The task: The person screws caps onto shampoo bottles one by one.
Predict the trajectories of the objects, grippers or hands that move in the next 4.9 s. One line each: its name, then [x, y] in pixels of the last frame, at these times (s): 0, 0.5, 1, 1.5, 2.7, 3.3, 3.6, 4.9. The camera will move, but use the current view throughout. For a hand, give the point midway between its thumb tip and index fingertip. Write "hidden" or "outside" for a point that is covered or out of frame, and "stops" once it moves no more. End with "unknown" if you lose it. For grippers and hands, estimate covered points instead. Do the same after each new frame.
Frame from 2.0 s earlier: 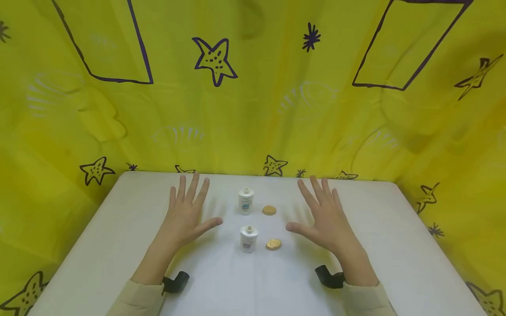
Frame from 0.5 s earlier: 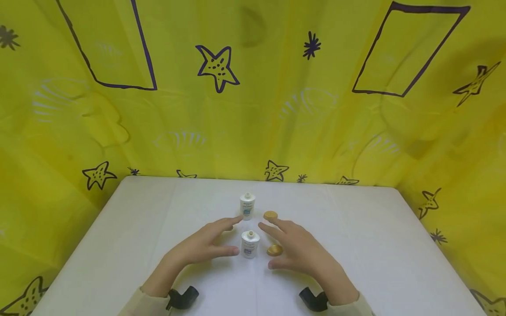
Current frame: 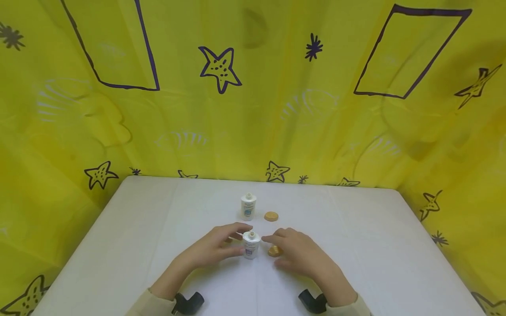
white shampoo bottle with purple label: [251, 246] [251, 246] [253, 244] [251, 239] [255, 243] [254, 239] stops
gold bottle cap: [274, 251] [273, 251] [271, 243] [274, 225] [267, 233] [268, 229] stops
right hand: [274, 253] [276, 254] [274, 244] [277, 228] [271, 234] [274, 232] stops

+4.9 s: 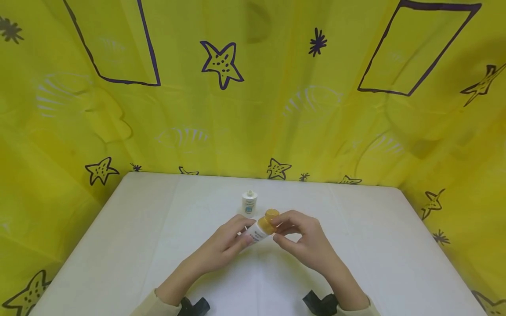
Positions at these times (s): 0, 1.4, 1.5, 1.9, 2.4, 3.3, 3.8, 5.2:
gold bottle cap: [266, 225] [267, 228] [267, 228] [268, 231] [268, 231] [269, 232] [268, 231] [266, 236]
left hand: [259, 234] [261, 237] [261, 237] [261, 239] [261, 238] [262, 239] [261, 239] [262, 245]
right hand: [276, 232] [276, 234] [276, 233] [274, 238] [275, 237] [273, 236] [272, 231] [271, 244]

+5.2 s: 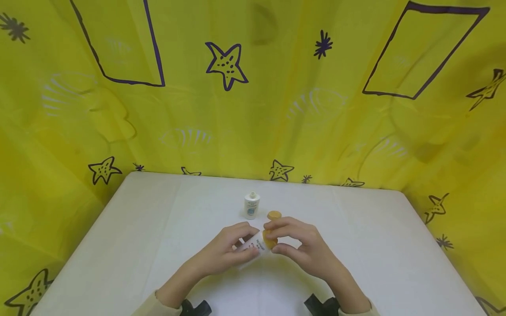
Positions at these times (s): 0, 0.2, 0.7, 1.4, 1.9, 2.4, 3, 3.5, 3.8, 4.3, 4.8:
gold bottle cap: [270, 239] [270, 239] [270, 243] [270, 242] [269, 240] [269, 239] [268, 236] [269, 236] [270, 238] [269, 237] [257, 225]
left hand: [265, 247] [265, 248] [265, 250] [265, 249] [264, 245] [263, 247] [264, 244] [264, 244] [264, 244] [264, 242] [261, 232]
right hand: [274, 247] [273, 247] [272, 249] [271, 246] [270, 242] [270, 243] [268, 238] [269, 238] [269, 240] [269, 238] [268, 236]

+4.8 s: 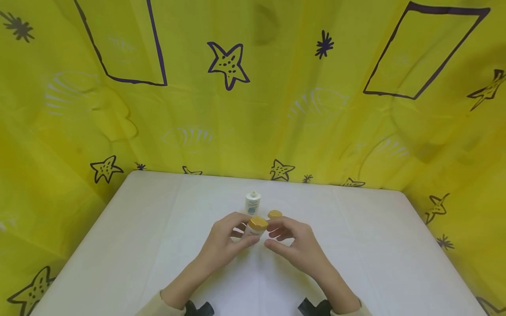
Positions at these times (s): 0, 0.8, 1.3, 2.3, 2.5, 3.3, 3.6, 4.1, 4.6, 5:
white shampoo bottle with purple label: [253, 233] [259, 238] [258, 241] [256, 244] stops
gold bottle cap: [275, 214] [275, 214] [275, 214] [275, 214] [275, 214] [276, 214] [274, 213] [272, 200] stops
left hand: [262, 231] [261, 234] [260, 235] [248, 224] [245, 209] [256, 206] [256, 206] [253, 204] [257, 210] [259, 214]
right hand: [269, 234] [267, 236] [266, 237] [280, 223] [279, 217] [274, 215] [273, 214] [274, 200] stops

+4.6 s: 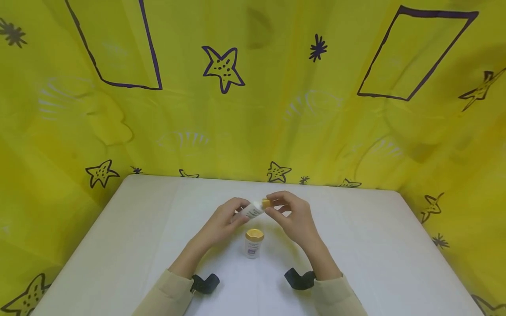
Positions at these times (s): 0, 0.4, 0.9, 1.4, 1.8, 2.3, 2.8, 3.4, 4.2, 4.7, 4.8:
right hand: [269, 204] [269, 206] [269, 209] [269, 214] [270, 210] [269, 214] [268, 211] [267, 212] [267, 207] [263, 219] [262, 219]

